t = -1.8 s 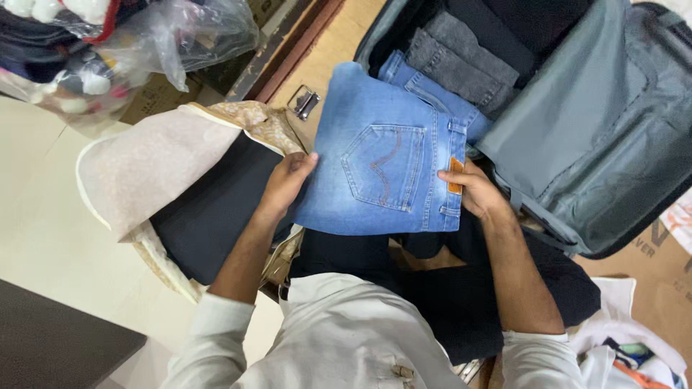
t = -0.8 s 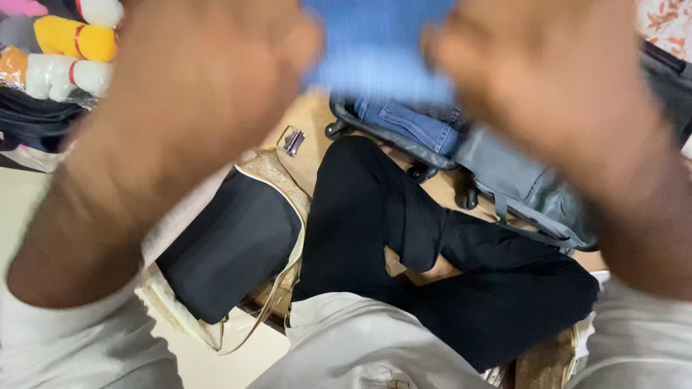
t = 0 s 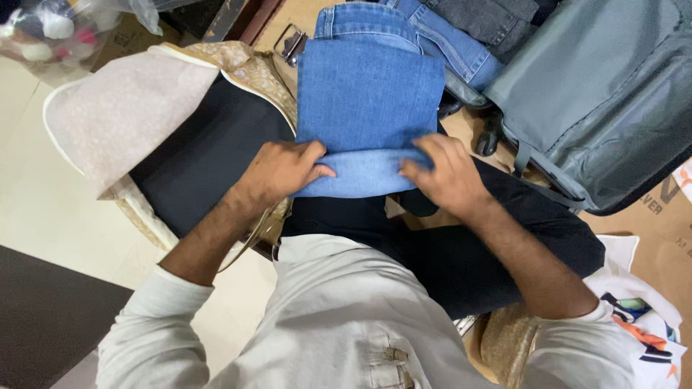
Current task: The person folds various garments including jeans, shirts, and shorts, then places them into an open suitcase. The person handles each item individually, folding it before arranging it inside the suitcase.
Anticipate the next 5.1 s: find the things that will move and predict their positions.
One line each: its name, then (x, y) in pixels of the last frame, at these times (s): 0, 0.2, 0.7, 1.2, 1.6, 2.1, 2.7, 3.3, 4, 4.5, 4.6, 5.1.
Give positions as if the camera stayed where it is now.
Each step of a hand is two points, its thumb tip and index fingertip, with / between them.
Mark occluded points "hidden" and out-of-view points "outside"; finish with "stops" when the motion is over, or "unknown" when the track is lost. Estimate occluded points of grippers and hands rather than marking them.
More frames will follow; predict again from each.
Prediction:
light blue jeans: (368, 108) (372, 107) (376, 103) (381, 120) (376, 114) (350, 100) outside outside outside outside outside outside
left hand: (335, 172)/(316, 152) (346, 162)/(328, 144) (321, 182)/(347, 151) (329, 138)/(332, 120) (325, 93)/(313, 86) (348, 148)/(356, 116) outside outside outside outside outside outside
right hand: (404, 174)/(406, 153) (401, 188)/(402, 168) (412, 178)/(405, 150) (434, 166)/(425, 146) (415, 141)/(413, 108) (395, 153)/(383, 104) (442, 7)/outside outside outside outside outside outside

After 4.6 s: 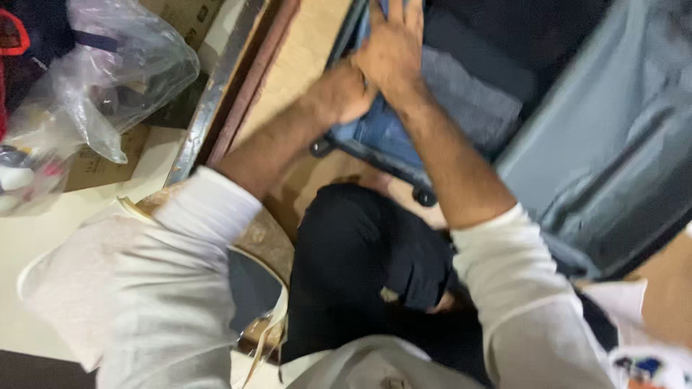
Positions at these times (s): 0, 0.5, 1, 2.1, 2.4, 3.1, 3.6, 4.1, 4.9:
light blue jeans: (362, 59) (369, 74) (366, 55) (365, 73) (359, 65) (376, 37) (375, 6) stops
grey suitcase divider flap: (589, 124) (589, 124) (589, 124) (589, 124) (589, 124) (589, 124) (551, 143) (591, 138) (464, 47)
left hand: (376, 79)/(367, 57) (333, 106)/(341, 100) (347, 104)/(356, 101) (376, 21)/(371, 20) (400, 4)/(386, 6) (400, 18)/(383, 23) (398, 21)/(376, 11) (391, 26)/(367, 18) (595, 58)/outside
right hand: (360, 46)/outside (364, 93)/(375, 51) (372, 93)/(387, 34) (387, 52)/(419, 4) (395, 20)/outside (400, 37)/outside (539, 186)/(582, 204) (615, 171)/(607, 158) outside

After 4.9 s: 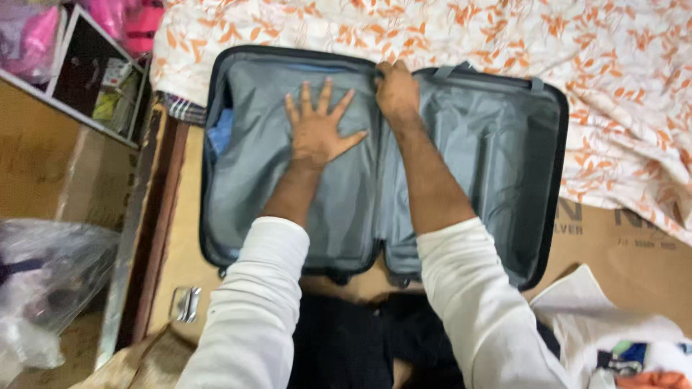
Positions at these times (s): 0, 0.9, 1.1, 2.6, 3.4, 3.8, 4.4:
grey suitcase divider flap: (297, 157) (324, 176) (332, 175) (330, 155) (329, 167) (319, 168) (319, 168)
left hand: (365, 137)/(355, 91) (292, 127)/(275, 92) (275, 125)/(251, 96) (228, 296)/(232, 288) outside/(179, 387) outside outside
right hand: (377, 75)/(377, 69) (267, 58)/(281, 65) (234, 76)/(247, 74) (252, 293)/(254, 283) (380, 282)/(386, 277) outside outside

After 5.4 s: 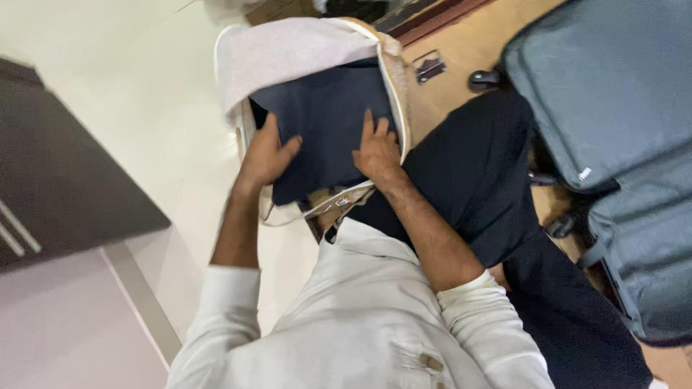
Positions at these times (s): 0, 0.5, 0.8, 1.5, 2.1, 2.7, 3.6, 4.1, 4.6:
dark grey jeans: (319, 130) (477, 166) outside (535, 203) (546, 203) (531, 229) (559, 236) (568, 292) (595, 313)
left hand: (299, 139)/(284, 120) (350, 164)/(392, 126) (398, 247)/(458, 244) (420, 229)/(428, 218) (424, 241)/(444, 225) (440, 249)/(447, 232) (479, 236)/(511, 232) (488, 287)/(509, 262) (516, 291)/(550, 266)
right hand: (357, 150)/(375, 107) (451, 149)/(500, 79) (608, 302)/(606, 281) (508, 281)/(510, 272) (482, 265)/(490, 242) (472, 289)/(481, 261) (493, 274)/(515, 252) (532, 307)/(554, 294) (534, 308)/(564, 283)

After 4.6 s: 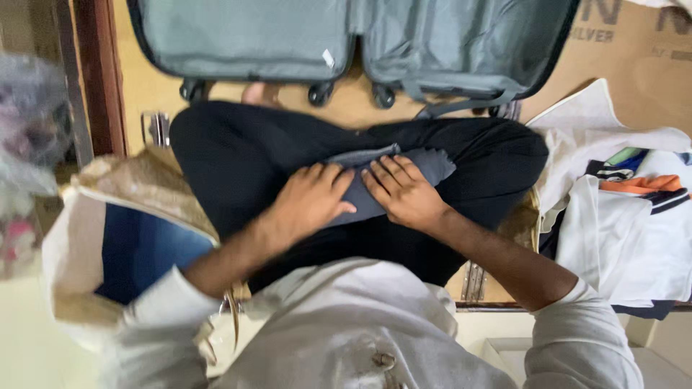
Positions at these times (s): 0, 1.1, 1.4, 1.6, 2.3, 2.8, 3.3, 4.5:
dark grey jeans: (378, 182) outside outside outside outside (429, 33) stops
dark blue jeans: (146, 249) (146, 249) (146, 249) (146, 249) (146, 249) (146, 249) (146, 249) (180, 372)
left hand: (353, 217)/(346, 172) outside (452, 3)/outside outside outside (342, 128)/(347, 112) (236, 321)/(204, 333) outside
right hand: (382, 200)/(364, 170) (440, 6)/outside (411, 11)/outside (396, 27)/outside (370, 61)/(384, 17) (365, 78)/(368, 59) (259, 316)/(229, 310) outside/(61, 388)

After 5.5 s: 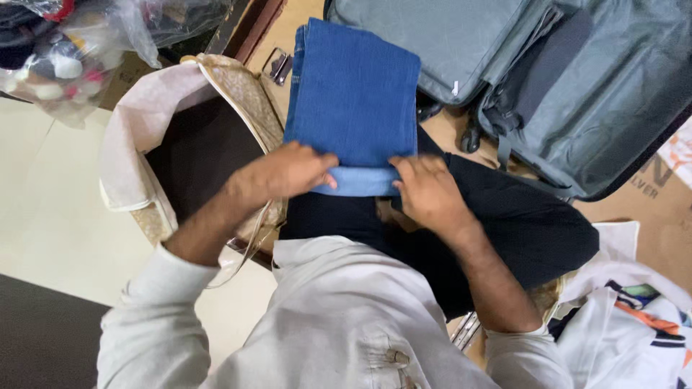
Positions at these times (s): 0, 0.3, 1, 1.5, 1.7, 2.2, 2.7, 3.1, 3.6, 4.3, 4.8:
dark blue jeans: (355, 108) (363, 110) (368, 135) (382, 123) (384, 116) (412, 129) (414, 133) (637, 107) (665, 105) (658, 99) (532, 189)
left hand: (332, 184)/(324, 176) (335, 179)/(337, 158) (322, 193)/(328, 176) (343, 177)/(353, 156) (342, 170)/(365, 141) (369, 135)/(383, 100) (364, 151)/(410, 137) (556, 162)/(546, 88) (606, 131)/(631, 96) (602, 111)/(622, 85) (497, 40)/(507, 21)
right hand: (393, 193)/(393, 174) (377, 192)/(361, 170) (391, 211)/(377, 182) (383, 182)/(380, 160) (389, 181)/(387, 146) (408, 164)/(403, 138) (393, 180)/(393, 149) (516, 158)/(549, 152) (551, 132)/(565, 123) (517, 185)/(524, 182) (432, 234)/(437, 201)

